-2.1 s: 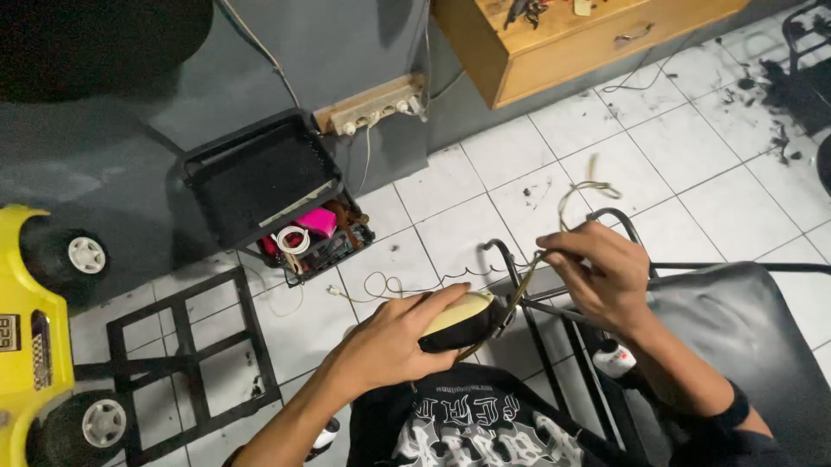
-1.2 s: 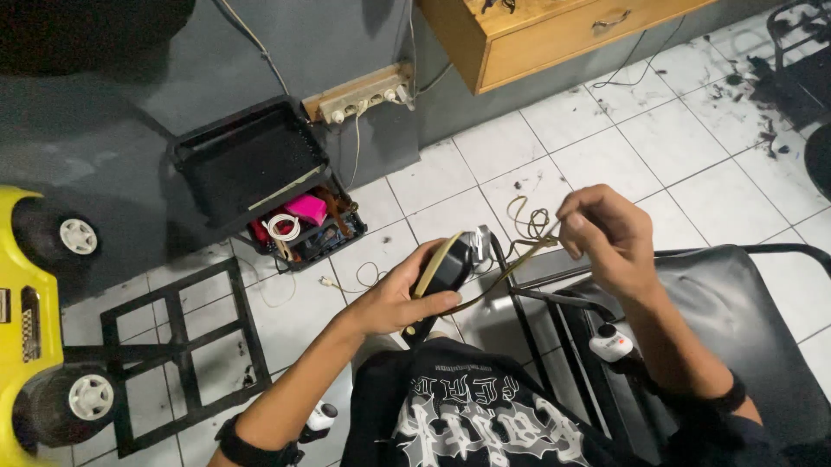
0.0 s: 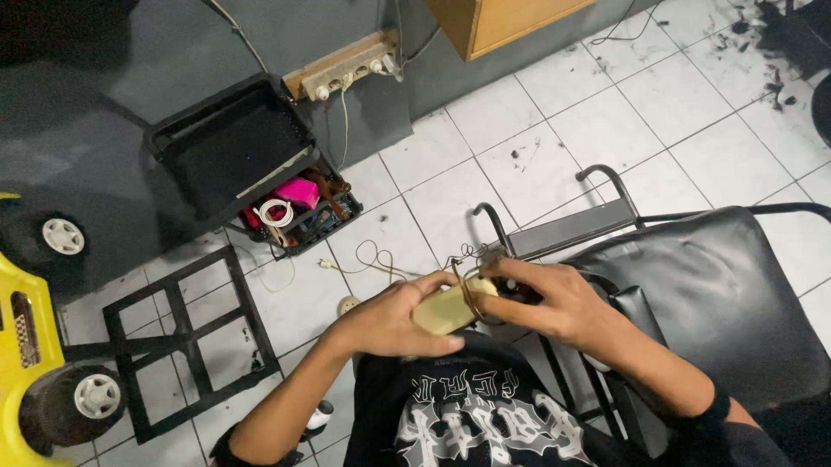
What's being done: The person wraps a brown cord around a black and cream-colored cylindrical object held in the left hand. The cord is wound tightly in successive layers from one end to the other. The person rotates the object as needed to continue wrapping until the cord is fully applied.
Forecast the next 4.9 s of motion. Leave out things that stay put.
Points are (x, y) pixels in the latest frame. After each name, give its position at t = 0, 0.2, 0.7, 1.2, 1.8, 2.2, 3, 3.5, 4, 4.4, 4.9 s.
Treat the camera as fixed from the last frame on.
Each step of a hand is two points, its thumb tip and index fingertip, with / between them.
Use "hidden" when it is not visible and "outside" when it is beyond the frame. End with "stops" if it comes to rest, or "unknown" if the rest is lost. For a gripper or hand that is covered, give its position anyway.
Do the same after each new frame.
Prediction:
black and cream hair clipper: (454, 306) (443, 258) (441, 234) (448, 244) (440, 261) (428, 245) (450, 269) (460, 307) (427, 264) (433, 307) (446, 272)
brown power cord: (467, 288) (485, 265) (482, 278) (528, 236) (496, 270) (490, 252) (473, 279) (484, 267) (487, 261) (485, 283) (471, 256)
left hand: (455, 347)/(461, 297) (461, 289)/(443, 253) (458, 261)/(441, 223) (446, 263)/(437, 217) (426, 290)/(435, 234) (431, 268)/(411, 221) (442, 278)/(448, 268) (460, 336)/(467, 284) (434, 284)/(439, 241) (432, 316)/(470, 276) (448, 288)/(457, 224)
right hand: (506, 311)/(480, 296) (505, 283)/(509, 265) (498, 306)/(485, 314) (560, 258)/(549, 257) (511, 287)/(509, 289) (511, 274)/(504, 276) (486, 281)/(482, 308) (506, 269)/(514, 264) (537, 290)/(528, 312) (510, 280)/(508, 302) (497, 311)/(505, 256)

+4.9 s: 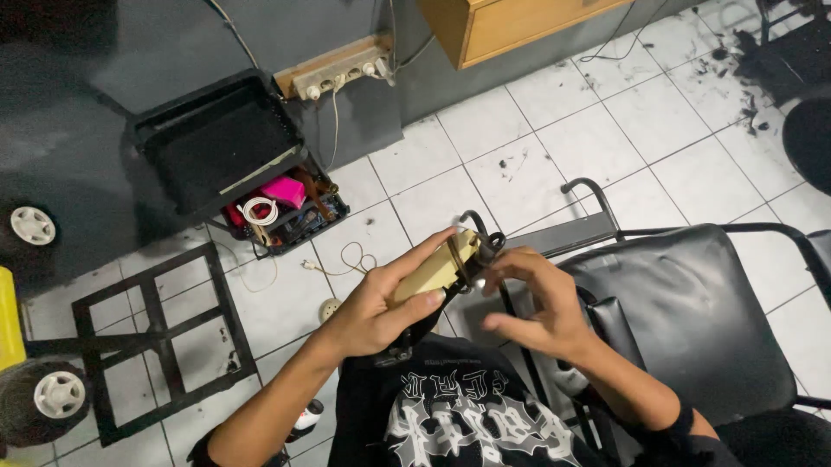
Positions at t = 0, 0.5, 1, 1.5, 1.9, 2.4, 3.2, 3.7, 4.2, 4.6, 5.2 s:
black and cream hair clipper: (435, 279) (441, 269) (427, 300) (401, 289) (435, 298) (447, 311) (427, 312) (425, 297) (382, 296) (348, 312) (250, 362)
brown power cord: (461, 263) (471, 257) (449, 296) (439, 297) (483, 259) (461, 282) (486, 271) (469, 279) (454, 304) (375, 328) (331, 328)
left hand: (437, 295)/(448, 231) (450, 290)/(447, 251) (461, 328)/(445, 297) (429, 294)/(428, 284) (456, 319)/(426, 237) (451, 332)/(440, 299) (442, 340)/(442, 300) (444, 316)/(437, 281) (393, 311)/(369, 268) (363, 326)/(348, 303) (244, 341)/(287, 314)
right hand: (485, 319)/(494, 265) (480, 278)/(483, 257) (466, 322)/(465, 301) (483, 326)/(477, 321) (511, 279)/(486, 278) (482, 284)/(469, 291) (506, 250)/(497, 219) (494, 289)/(485, 268) (500, 312)/(505, 331) (398, 334)/(408, 372) (341, 352)/(350, 342)

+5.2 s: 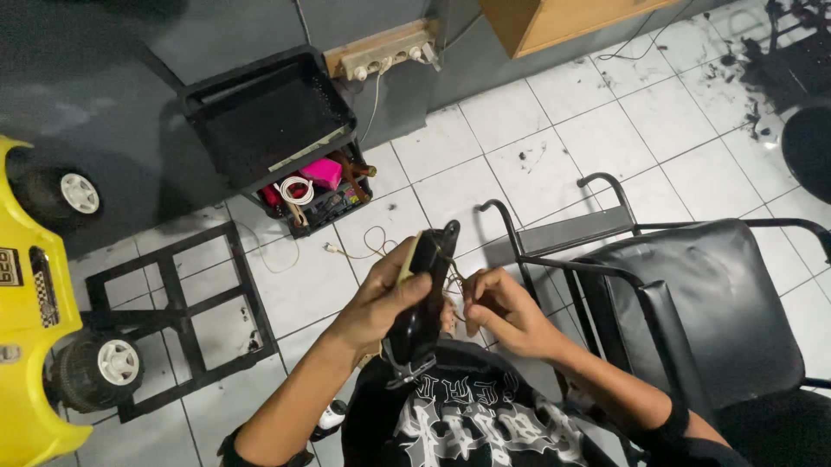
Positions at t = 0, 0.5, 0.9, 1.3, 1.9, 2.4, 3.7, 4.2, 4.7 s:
black and cream hair clipper: (419, 305) (402, 308) (439, 362) (444, 318) (409, 270) (408, 264) (396, 267) (409, 299) (445, 298)
brown power cord: (458, 285) (459, 295) (445, 280) (446, 257) (437, 289) (425, 301) (425, 297) (452, 296) (452, 267)
left hand: (425, 281)/(445, 263) (391, 264)/(431, 268) (459, 379)/(454, 339) (460, 343)/(465, 288) (391, 240)/(425, 251) (427, 260)/(425, 248) (379, 223)/(398, 219) (426, 279)/(427, 262) (455, 321)/(447, 288)
right hand: (473, 308)/(475, 300) (479, 305)/(479, 324) (462, 290)/(464, 278) (473, 292)/(478, 283) (445, 350)/(457, 327) (444, 335)/(444, 324) (461, 333)/(482, 370) (470, 296)/(472, 313) (475, 278)/(477, 284)

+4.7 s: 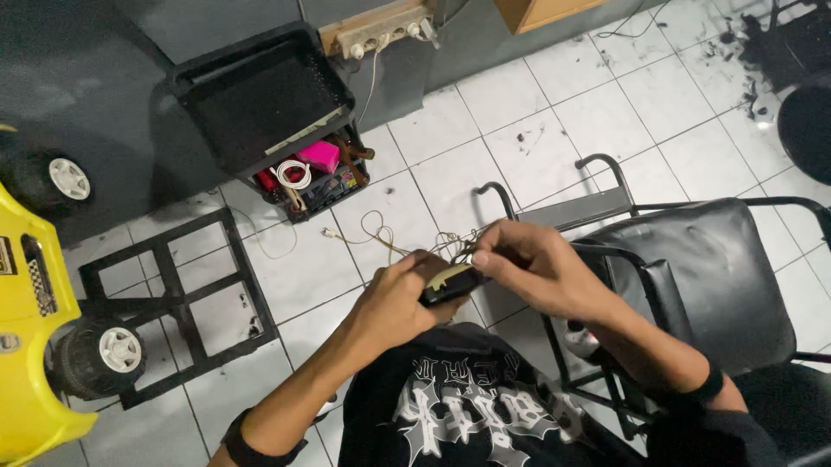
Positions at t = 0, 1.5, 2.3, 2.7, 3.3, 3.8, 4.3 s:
black and cream hair clipper: (449, 283) (437, 288) (403, 312) (432, 332) (420, 251) (387, 254) (396, 263)
brown power cord: (457, 250) (408, 249) (455, 272) (467, 311) (439, 274) (435, 270) (425, 265)
left hand: (459, 305)/(451, 273) (449, 302)/(434, 272) (428, 286)/(441, 279) (449, 353)/(466, 321) (423, 272)/(411, 216) (405, 266)/(393, 219) (417, 277)/(409, 232)
right hand: (481, 261)/(482, 268) (448, 277)/(452, 269) (486, 286)/(480, 294) (464, 271)/(466, 271) (462, 304)/(441, 290) (498, 308)/(479, 288) (469, 301)/(456, 245)

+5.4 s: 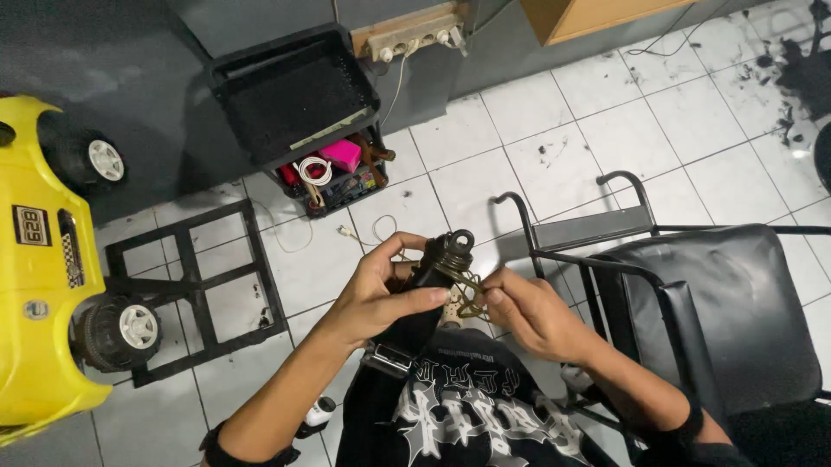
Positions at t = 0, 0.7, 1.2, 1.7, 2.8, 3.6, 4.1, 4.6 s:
black and cream hair clipper: (418, 306) (427, 308) (425, 318) (457, 283) (418, 239) (372, 238) (385, 222) (403, 187)
brown power cord: (464, 283) (469, 278) (464, 281) (484, 265) (427, 208) (381, 210) (405, 211) (427, 227)
left hand: (439, 295)/(438, 252) (447, 292)/(440, 269) (445, 309)/(452, 242) (481, 288)/(473, 223) (390, 205)/(377, 193) (399, 326)/(372, 178) (407, 258)/(380, 173) (416, 212)/(385, 137)
right hand: (491, 292)/(484, 298) (511, 284)/(495, 296) (488, 304)/(487, 256) (493, 295)/(524, 239) (401, 269)/(464, 184) (395, 248)/(422, 191) (423, 238)/(446, 184) (449, 268)/(444, 276)

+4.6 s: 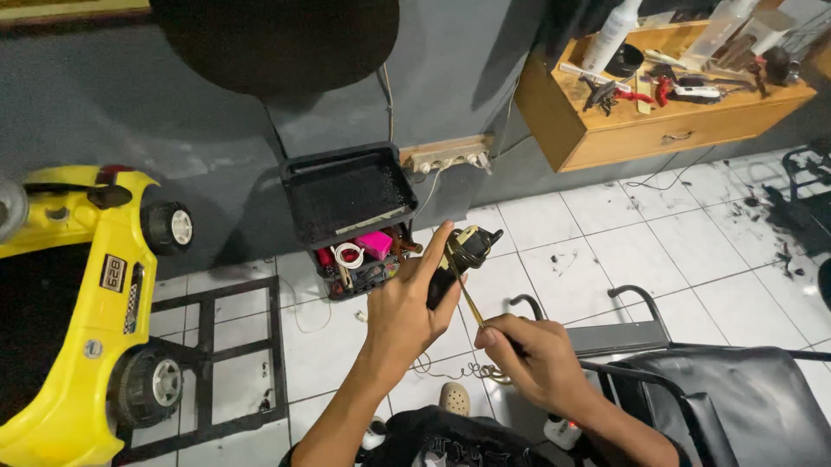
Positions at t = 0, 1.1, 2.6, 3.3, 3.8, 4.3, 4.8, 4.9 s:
black and cream hair clipper: (454, 262) (451, 296) (451, 293) (458, 337) (408, 329) (387, 304) (252, 299) (206, 307)
brown power cord: (469, 298) (497, 311) (478, 325) (486, 323) (446, 326) (418, 337) (371, 325) (360, 336)
left hand: (462, 283)/(445, 222) (467, 317)/(453, 287) (436, 320)/(447, 265) (473, 351)/(479, 322) (418, 325)/(431, 321) (364, 287)/(415, 288) (208, 304)/(274, 285) (143, 322)/(225, 278)
right hand: (487, 335)/(481, 343) (531, 335)/(518, 340) (495, 369)/(481, 360) (494, 339)/(486, 338) (501, 333)/(509, 318) (486, 350)/(454, 368) (491, 340)/(491, 354) (512, 354)/(507, 353)

